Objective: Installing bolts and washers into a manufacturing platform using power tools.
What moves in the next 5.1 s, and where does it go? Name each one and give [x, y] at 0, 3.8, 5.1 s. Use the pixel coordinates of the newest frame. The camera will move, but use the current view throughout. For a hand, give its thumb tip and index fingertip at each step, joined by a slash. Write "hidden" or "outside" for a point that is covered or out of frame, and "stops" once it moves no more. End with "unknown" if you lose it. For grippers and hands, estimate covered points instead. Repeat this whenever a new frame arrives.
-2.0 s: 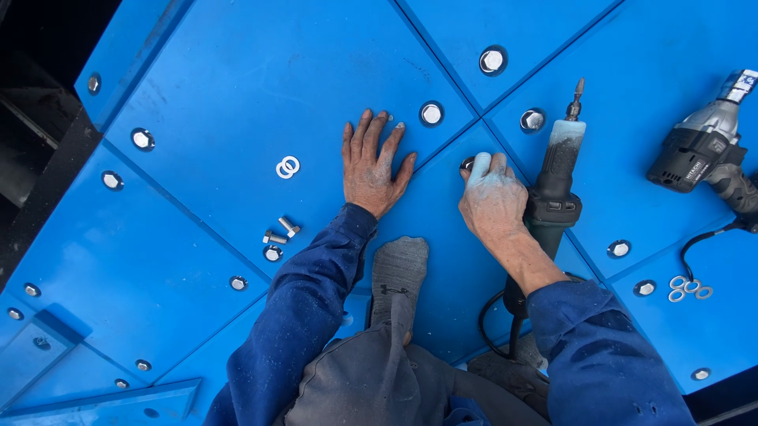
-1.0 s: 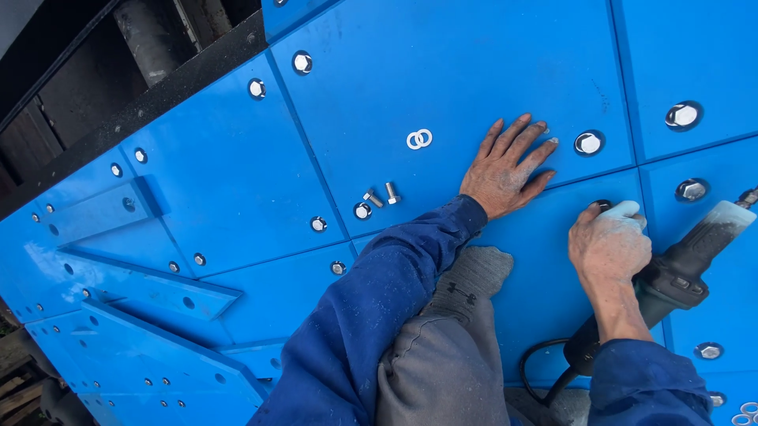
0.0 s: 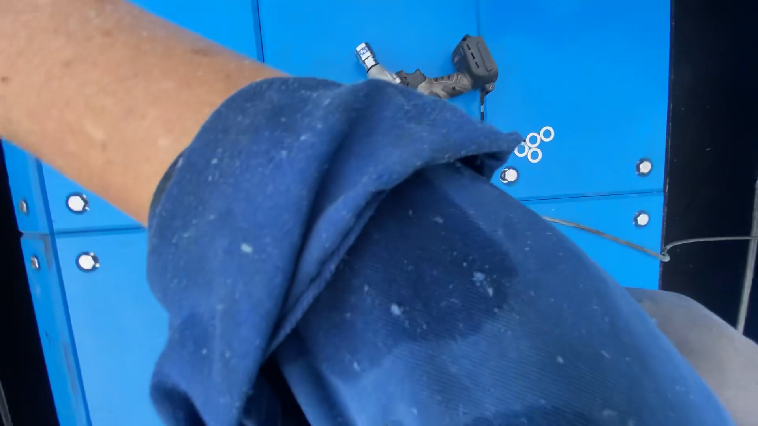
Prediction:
dark green corded die grinder: hidden [387, 221] [385, 246]
left hand: [281, 283]/[257, 275] [265, 351]/[264, 347] [375, 315]/[369, 304]
right hand: [206, 123]/[199, 90] [419, 272]/[411, 216] [404, 288]/[405, 223]

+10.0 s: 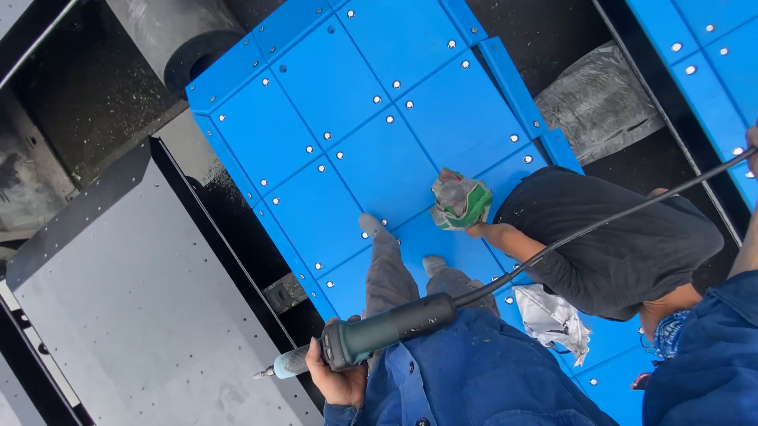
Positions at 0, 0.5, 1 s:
dark green corded die grinder: [355, 340] [261, 188] [230, 93]
left hand: [312, 341]/[338, 317] [218, 175]/[250, 172] [190, 68]/[219, 77]

